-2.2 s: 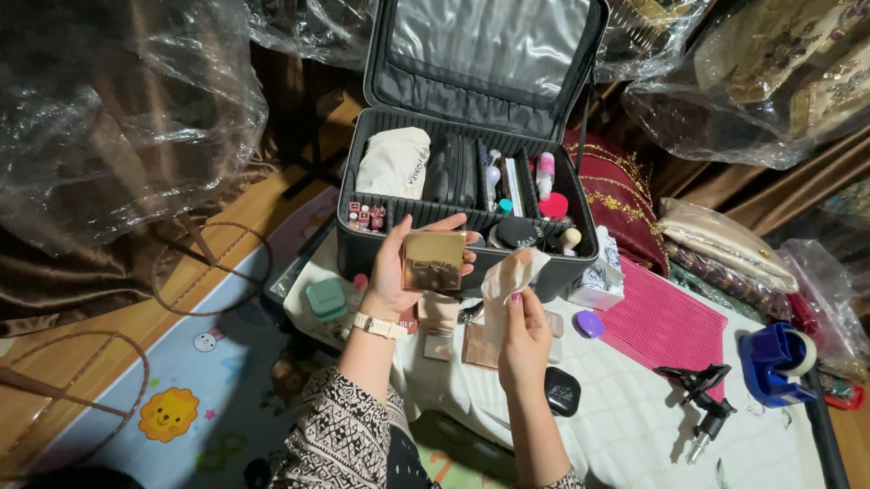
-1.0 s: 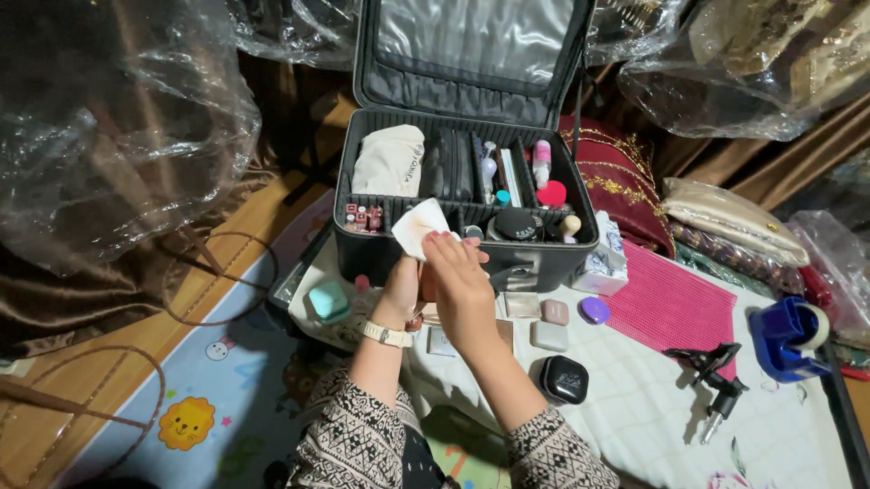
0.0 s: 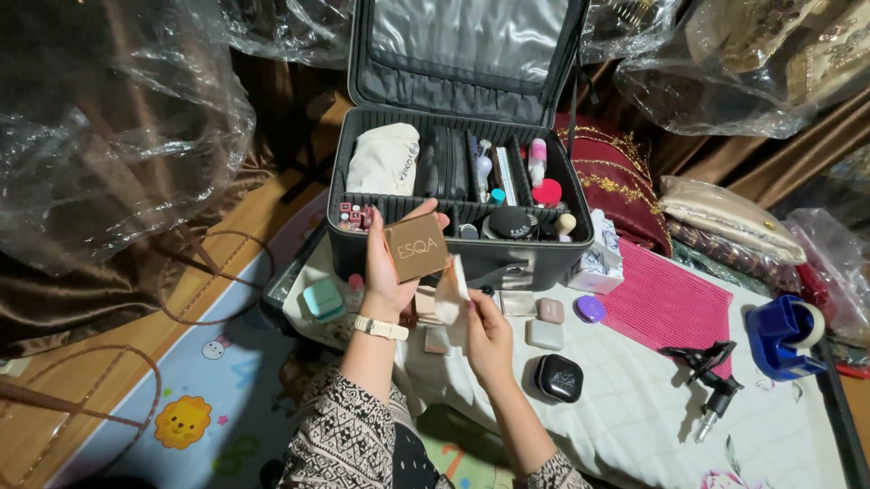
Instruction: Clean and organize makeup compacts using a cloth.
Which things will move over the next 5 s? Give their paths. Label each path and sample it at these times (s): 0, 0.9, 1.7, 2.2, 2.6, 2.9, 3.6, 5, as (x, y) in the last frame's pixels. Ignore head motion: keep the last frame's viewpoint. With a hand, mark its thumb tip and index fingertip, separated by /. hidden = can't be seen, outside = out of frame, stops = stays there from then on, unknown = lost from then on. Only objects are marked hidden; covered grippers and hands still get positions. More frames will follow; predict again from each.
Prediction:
gold square ESQA compact: (416, 247) (518, 341) (539, 359) (540, 351) (506, 348) (515, 345) (502, 339) hidden
rose-gold square ESQA compact: hidden hidden (515, 354) (524, 322) (499, 318) (493, 317) (501, 319) hidden
stained white cleaning cloth: (451, 289) (521, 399) (543, 413) (529, 405) (497, 395) (507, 391) (487, 381) (483, 300)
left hand: (372, 210)/(432, 204) (492, 286)/(535, 292) (481, 361)/(501, 324) (489, 347)/(491, 294) (480, 346)/(482, 296) (481, 347)/(481, 295) (482, 351)/(487, 292) (470, 343)/(470, 254)
right hand: (469, 305)/(459, 290) (535, 359)/(530, 361) (557, 381)/(544, 379) (552, 378)/(540, 375) (521, 367)/(513, 370) (532, 363)/(523, 368) (512, 357)/(503, 357) (462, 317)/(501, 285)

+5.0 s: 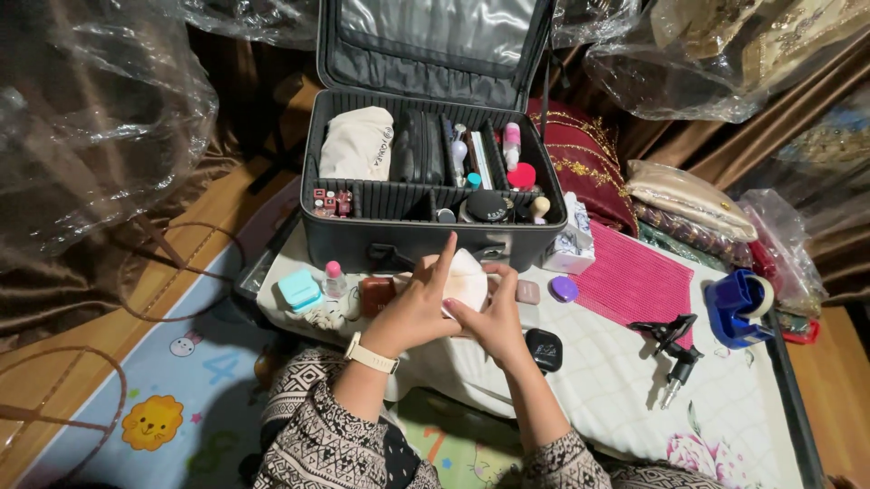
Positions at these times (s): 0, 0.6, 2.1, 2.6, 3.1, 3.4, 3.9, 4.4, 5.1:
rose-gold square ESQA compact: hidden (435, 264) (412, 269) (402, 271) (416, 258) stops
stained white cleaning cloth: (465, 281) (444, 281) (434, 265) (422, 259) (467, 257) (424, 262) (421, 263) (424, 273) (424, 269)
left hand: (453, 324)/(452, 236) (403, 243)/(449, 236) (406, 244)/(426, 244) (401, 243)/(421, 243) (380, 228)/(411, 217) (399, 233)/(425, 219) (404, 240)/(425, 244) (398, 236)/(420, 220) (406, 239)/(431, 223)
right hand: (445, 299)/(483, 266) (427, 294)/(471, 254) (412, 236)/(435, 234) (404, 235)/(433, 235) (474, 242)/(479, 236) (418, 265)/(442, 245) (404, 258)/(431, 244) (409, 278)/(442, 223) (416, 245)/(453, 236)

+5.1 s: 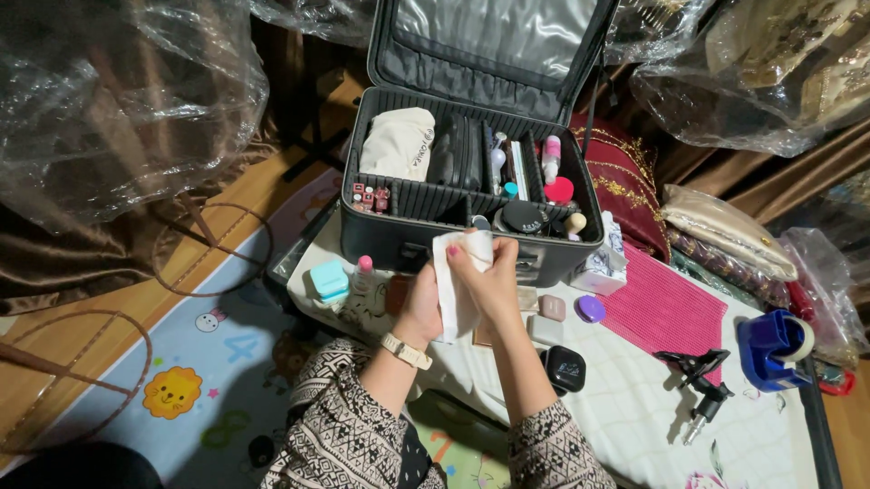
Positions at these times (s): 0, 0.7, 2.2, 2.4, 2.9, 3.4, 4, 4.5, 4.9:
stained white cleaning cloth: (457, 274) (467, 278) (463, 297) (460, 277) (459, 285) (451, 283) (458, 303) (464, 294) (467, 289)
left hand: (441, 243)/(467, 229) (439, 243)/(460, 233) (425, 238)/(446, 230) (443, 237)/(469, 228) (439, 236)/(465, 226) (439, 235)/(460, 221) (424, 236)/(448, 222) stops
right hand: (452, 250)/(488, 245) (478, 242)/(484, 248) (454, 280)/(479, 233) (448, 263)/(476, 249) (444, 264)/(472, 250) (459, 245)/(471, 238) (455, 269)/(470, 235) (460, 272)/(465, 240) (460, 275)/(469, 244)

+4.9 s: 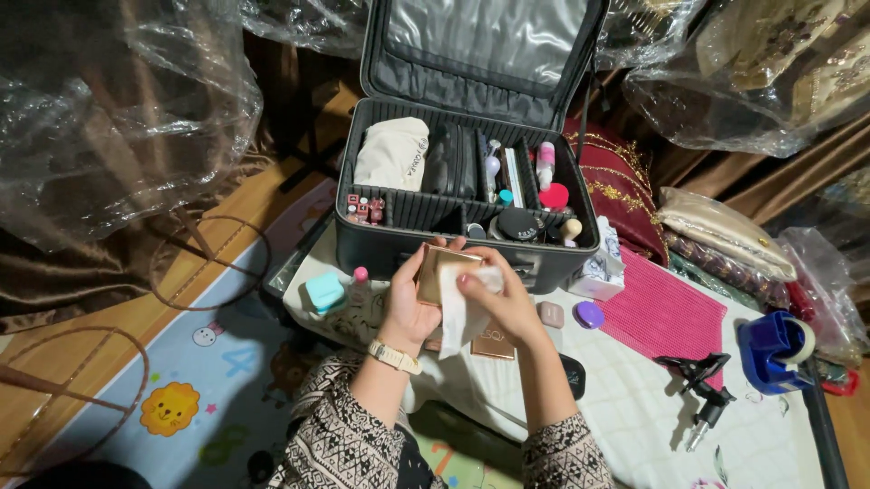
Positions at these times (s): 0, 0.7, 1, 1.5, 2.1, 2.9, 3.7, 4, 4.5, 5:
rose-gold square ESQA compact: (442, 273) (449, 271) (441, 278) hidden hidden hidden (440, 263) (437, 264) (439, 262) (444, 254)
stained white cleaning cloth: (462, 299) (459, 312) (454, 303) (439, 289) (433, 298) (440, 290) (468, 310) (449, 308) (446, 304) (440, 292)
left hand: (421, 246)/(441, 238) (421, 244)/(441, 240) (423, 246)/(452, 241) (434, 247)/(455, 263) (427, 253)/(439, 219) (419, 248)/(423, 214) (403, 238)/(422, 230) (402, 238)/(420, 238) (405, 239)/(421, 241) (415, 243)/(435, 239)
right hand: (455, 285)/(464, 254) (442, 296)/(467, 255) (475, 262)/(475, 254) (455, 250)/(465, 249) (448, 252)/(472, 250) (467, 247)/(469, 239) (481, 283)/(484, 277) (456, 284)/(480, 273) (455, 278)/(458, 268) (445, 254)/(451, 262)

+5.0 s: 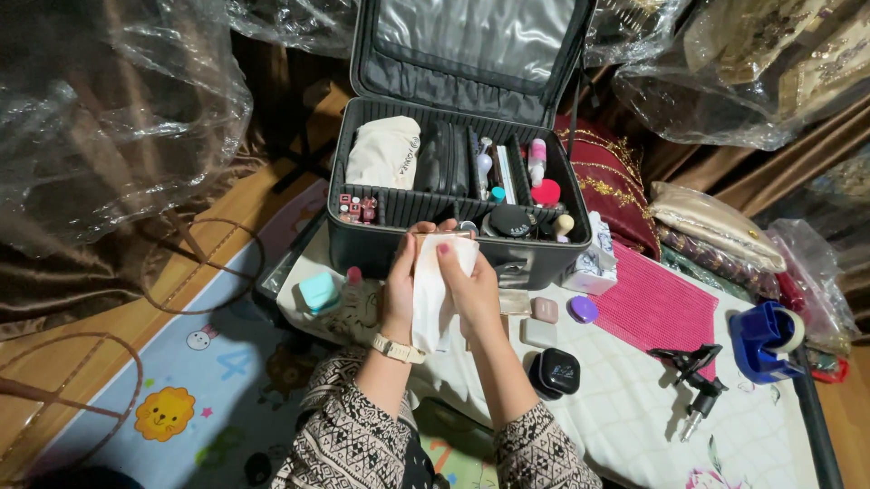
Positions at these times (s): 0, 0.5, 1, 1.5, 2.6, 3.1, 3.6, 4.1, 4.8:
rose-gold square ESQA compact: (438, 244) (435, 243) (433, 247) (433, 248) hidden hidden (430, 257) (432, 261) (434, 263)
stained white cleaning cloth: (435, 283) (431, 287) (430, 293) (428, 306) (435, 277) (437, 276) (447, 277) (453, 272) (459, 280)
left hand: (409, 234)/(429, 229) (400, 231)/(420, 223) (398, 231)/(417, 221) (399, 230)/(418, 217) (421, 233)/(446, 221) stops
right hand: (439, 245)/(445, 253) (428, 249)/(439, 251) (416, 260)/(435, 254) (413, 270)/(440, 250) (428, 235)/(461, 234) (424, 240)/(458, 225) (459, 235)/(465, 222) (478, 236)/(471, 238) (472, 247)/(468, 242)

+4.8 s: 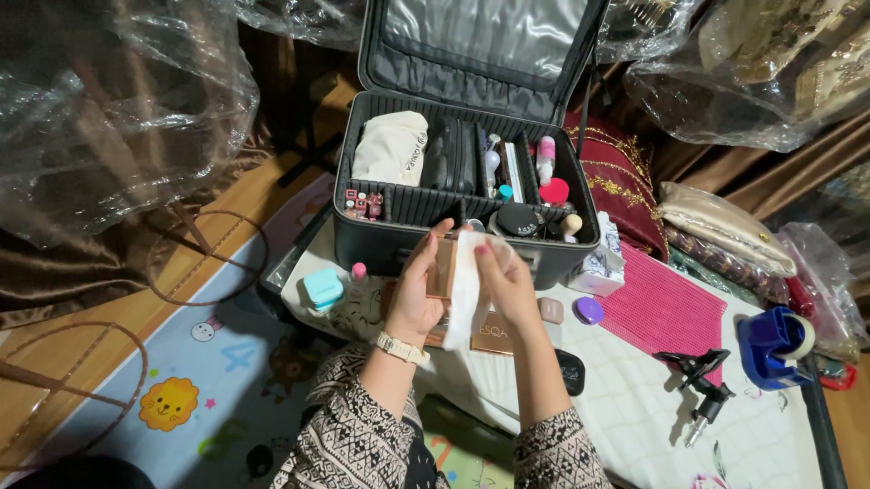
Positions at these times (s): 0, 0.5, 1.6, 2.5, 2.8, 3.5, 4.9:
rose-gold square ESQA compact: (442, 268) (453, 265) (449, 262) (449, 265) (460, 264) (447, 256) (474, 260)
stained white cleaning cloth: (466, 285) (444, 307) (495, 325) (455, 324) (429, 312) (447, 301) (483, 310)
left hand: (431, 237)/(450, 220) (427, 236)/(444, 225) (420, 234)/(433, 229) (410, 232)/(461, 218) (429, 236)/(473, 225) (440, 248)/(454, 226) (495, 303)/(461, 223)
right hand: (480, 252)/(476, 246) (431, 299)/(472, 218) (507, 303)/(508, 295) (473, 315)/(475, 306) (435, 297)/(443, 286) (437, 281)/(453, 265) (473, 285)/(480, 265)

